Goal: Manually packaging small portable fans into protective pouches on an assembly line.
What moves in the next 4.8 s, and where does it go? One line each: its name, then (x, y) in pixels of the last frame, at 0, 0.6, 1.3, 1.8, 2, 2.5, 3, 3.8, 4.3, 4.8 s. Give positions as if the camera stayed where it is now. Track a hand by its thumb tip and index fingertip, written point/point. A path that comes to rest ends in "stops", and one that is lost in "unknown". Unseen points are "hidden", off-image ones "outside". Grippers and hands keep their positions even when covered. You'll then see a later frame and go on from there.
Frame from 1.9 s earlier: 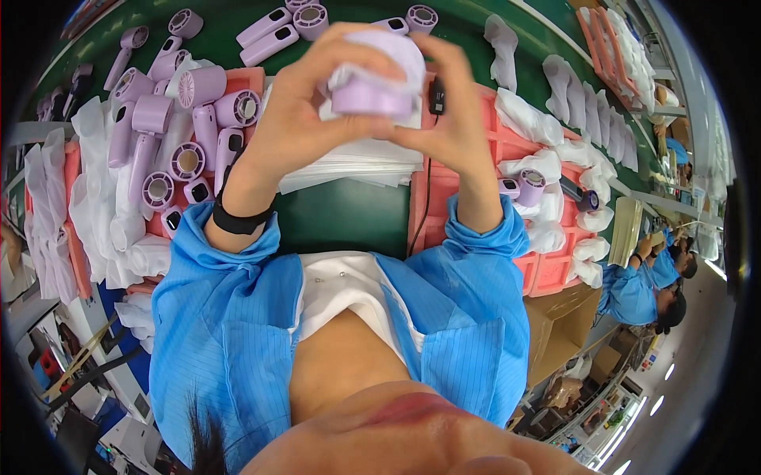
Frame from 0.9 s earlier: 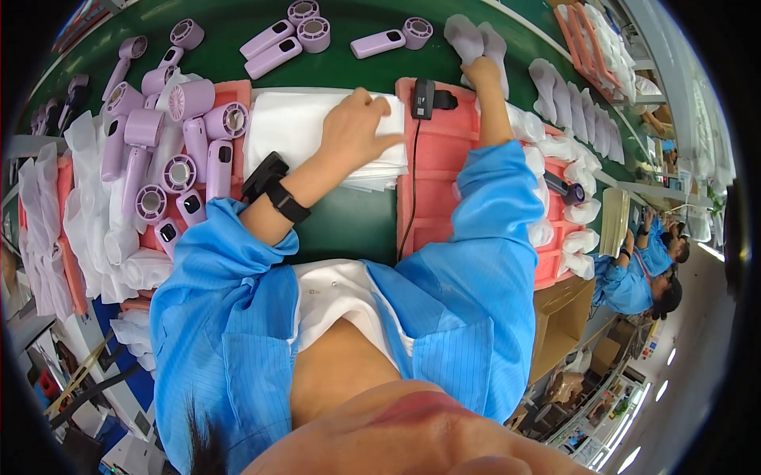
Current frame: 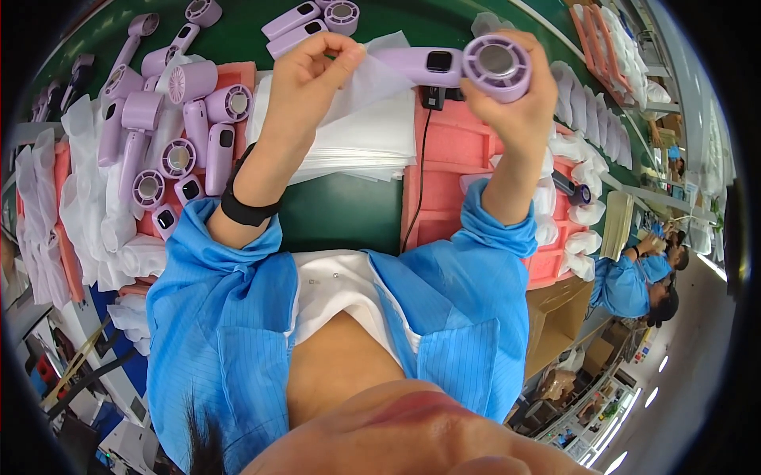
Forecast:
lilac handheld fan: (458, 65) (415, 67) (413, 48) (420, 55) (467, 30) (510, 49) stops
white protective pouch: (363, 81) (380, 56) (417, 39) (420, 55) (467, 30) (510, 49) stops
lilac handheld fan: (313, 31) (313, 31) (313, 31) (313, 31) (313, 31) (356, 21) (433, 74) (430, 74) (401, 72) (410, 44)
white protective pouch: hidden hidden hidden hidden hidden hidden (377, 73) (407, 62) (419, 51) (431, 48)
left hand: (362, 54)/(365, 54) (401, 113)/(415, 98) (382, 86)/(359, 40) (350, 52)/(336, 44) (398, 107)/(388, 101) (385, 101)/(379, 97) (360, 56)/(362, 60) (389, 98)/(406, 83) (374, 98)/(377, 41) (375, 80)/(357, 56)
right hand: (457, 79)/(483, 33) (397, 71)/(421, 20) (399, 83)/(417, 45) (428, 78)/(429, 63) (461, 45)/(476, 37) (389, 30)/outside (429, 97)/(442, 34) (387, 81)/(409, 32) (384, 106)/(406, 58) (395, 88)/(409, 54)

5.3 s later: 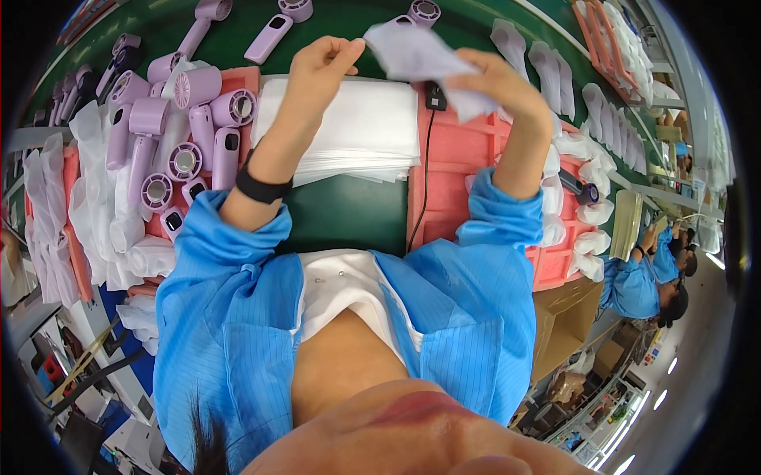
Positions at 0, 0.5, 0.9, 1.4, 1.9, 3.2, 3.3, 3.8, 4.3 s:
lilac handheld fan: (428, 64) (514, 52) stops
white protective pouch: (428, 64) (514, 52) stops
lilac handheld fan: (414, 17) (410, 27) (488, 30) (386, 74) (397, 83) (396, 54) (374, 94) (466, 19) (515, 50)
white protective pouch: hidden hidden (384, 97) (276, 71) (339, 52) (396, 51) (374, 96) (465, 15) (515, 50)
lilac handheld fan: (278, 26) (278, 26) (278, 26) (278, 26) (278, 26) (278, 26) (278, 26) (278, 26) (345, 11)
left hand: (365, 54)/(353, 55) (404, 125)/(393, 117) (386, 90)/(379, 90) (341, 51)/(347, 50) (384, 88)/(389, 80) (369, 84)/(350, 69) (345, 60)/(328, 50) (403, 126)/(394, 116) (384, 90)/(379, 88)
right hand: (448, 78)/(441, 66) (435, 24)/(442, 4) (503, 47)/(511, 8) (386, 102)/(403, 40) (381, 98)/(395, 42) (392, 108)/(403, 74) (396, 124)/(395, 89) (446, 32)/(465, 17) (384, 7)/outside

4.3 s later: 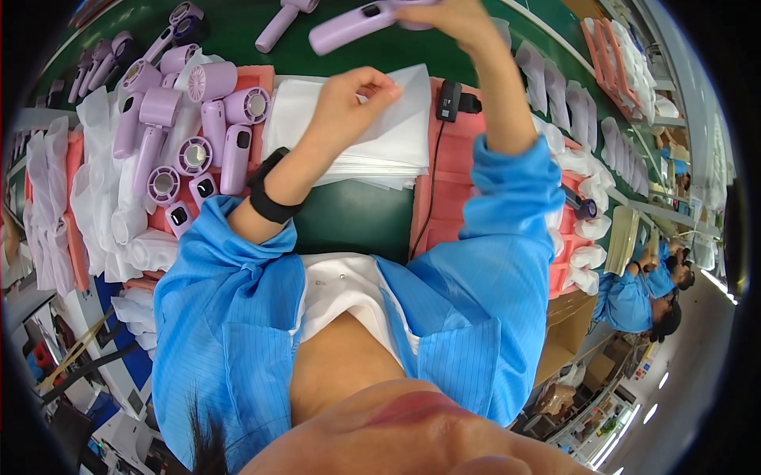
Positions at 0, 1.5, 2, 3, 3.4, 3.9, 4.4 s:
lilac handheld fan: (371, 17) (438, 79) (400, 70) (486, 48) (524, 65) stops
white protective pouch: (392, 101) (421, 66) (415, 56) (486, 48) (524, 65) stops
left hand: (398, 97)/(393, 96) (409, 108)/(416, 88) (397, 99)/(375, 39) (398, 123)/(396, 113) (390, 127)/(388, 118) (393, 127)/(393, 119) (401, 138)/(394, 123)
right hand: (403, 15)/outside (416, 87)/(446, 44) (395, 113)/(413, 64) (474, 58)/(489, 53) unknown

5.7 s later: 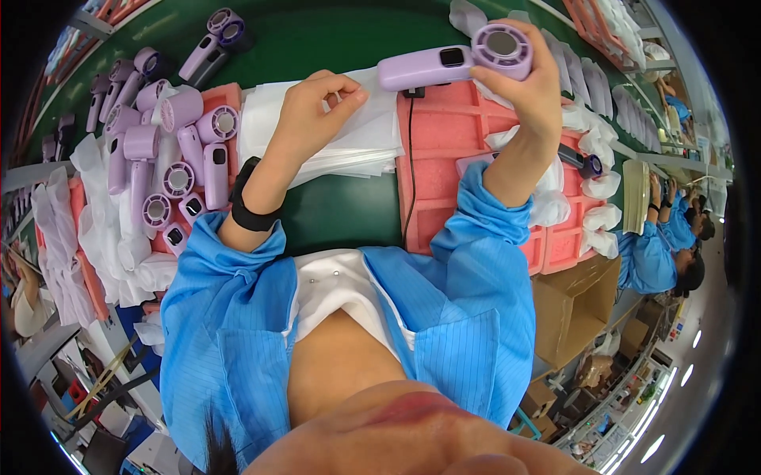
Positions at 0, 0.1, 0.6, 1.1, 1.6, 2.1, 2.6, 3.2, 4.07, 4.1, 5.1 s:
lilac handheld fan: (458, 59) (445, 61) (357, 77) (387, 50) (351, 92) (342, 62) (352, 76) (472, 22) stops
white protective pouch: (363, 101) (358, 86) (322, 56) (354, 40) (380, 64) (375, 52) (359, 78) (472, 22) stops
dark navy handheld fan: (222, 49) (222, 49) (222, 49) (222, 49) (222, 49) (222, 49) (222, 49) (279, 38) (392, 46) (393, 40) (341, 84)
white protective pouch: hidden hidden hidden hidden hidden hidden hidden hidden (324, 60) (321, 57) (292, 38)
left hand: (362, 97)/(360, 90) (354, 90)/(352, 85) (324, 67)/(330, 61) (376, 108)/(384, 73) (354, 105)/(355, 67) (364, 91)/(337, 70) (299, 55)/(291, 44) (390, 120)/(383, 114) (328, 60)/(332, 61) (325, 59)/(330, 59) (317, 75)/(315, 70)
right hand: (480, 66)/(497, 25) (456, 73)/(474, 23) (357, 92)/(342, 36) (367, 70)/(393, 21) (365, 115)/(362, 53) (369, 78)/(386, 38) (377, 87)/(377, 57) (301, 36)/(300, 8) (414, 72)/(426, 15) (416, 70)/(431, 12) (353, 90)/(355, 44)

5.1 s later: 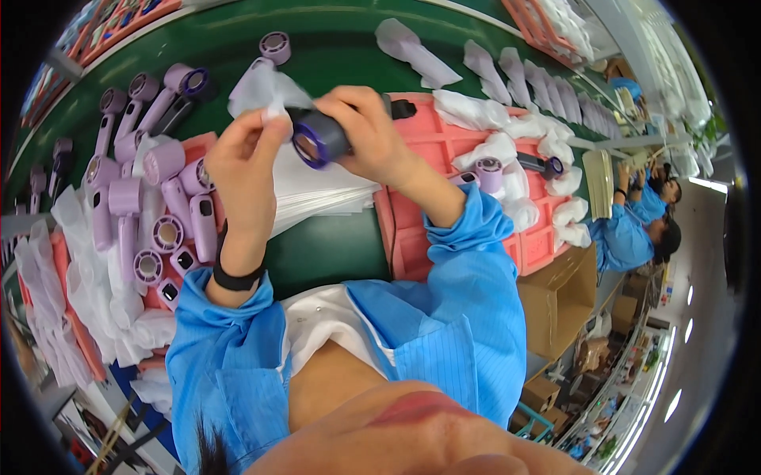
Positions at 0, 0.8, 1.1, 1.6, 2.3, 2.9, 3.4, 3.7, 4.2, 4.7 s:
dark navy handheld fan: (321, 134) (276, 123) (272, 120) (281, 108) outside (481, 75) (581, 194) hidden hidden hidden
white protective pouch: (271, 90) (276, 99) (296, 106) (281, 108) outside (493, 86) (579, 191) hidden hidden hidden
dark navy handheld fan: (184, 101) (184, 101) (184, 101) (184, 101) (184, 101) (184, 101) (184, 101) (184, 101) (243, 93) (525, 112)
left hand: (297, 127)/(294, 121) (301, 133)/(298, 84) (279, 141)/(243, 94) (241, 114)/(231, 104) (339, 159)/(331, 151) (347, 160)/(341, 153) stops
right hand: (327, 136)/(330, 94) (300, 148)/(313, 71) (313, 166)/(307, 116) (319, 152)/(322, 133) (327, 7)/(338, 7) (472, 66)/(475, 59) (556, 181)/(560, 187) (526, 139)/(541, 134) (250, 63)/(277, 52) (546, 78)/(567, 68)

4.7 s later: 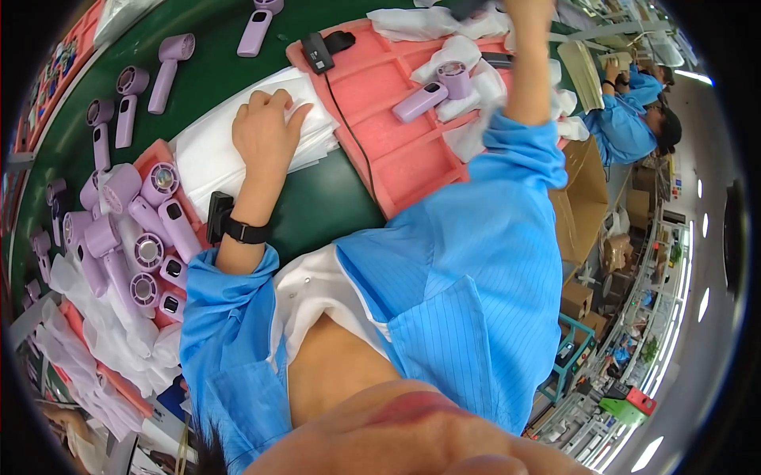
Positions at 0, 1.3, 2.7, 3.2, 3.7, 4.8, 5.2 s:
dark navy handheld fan: (476, 7) (521, 75) stops
lilac handheld fan: (258, 24) outside (250, 56) (253, 102) outside outside hidden
white protective pouch: hidden (275, 83) (272, 37) (268, 101) outside outside hidden
lilac handheld fan: (170, 68) (170, 68) (170, 68) (170, 68) (170, 68) (335, 23) (253, 68)
white protective pouch: hidden hidden hidden hidden hidden (301, 105) (248, 98)
left hand: (298, 107)/(287, 108) (255, 86)/(251, 83) (241, 102)/(198, 77) (191, 93)/(176, 92) (310, 106)/(298, 102) (295, 94)/(291, 93) (235, 73)/(238, 70)
right hand: outside outside (270, 94)/(259, 57) (275, 98)/(266, 74) (259, 6)/outside (378, 17)/outside (308, 70)/(288, 5)

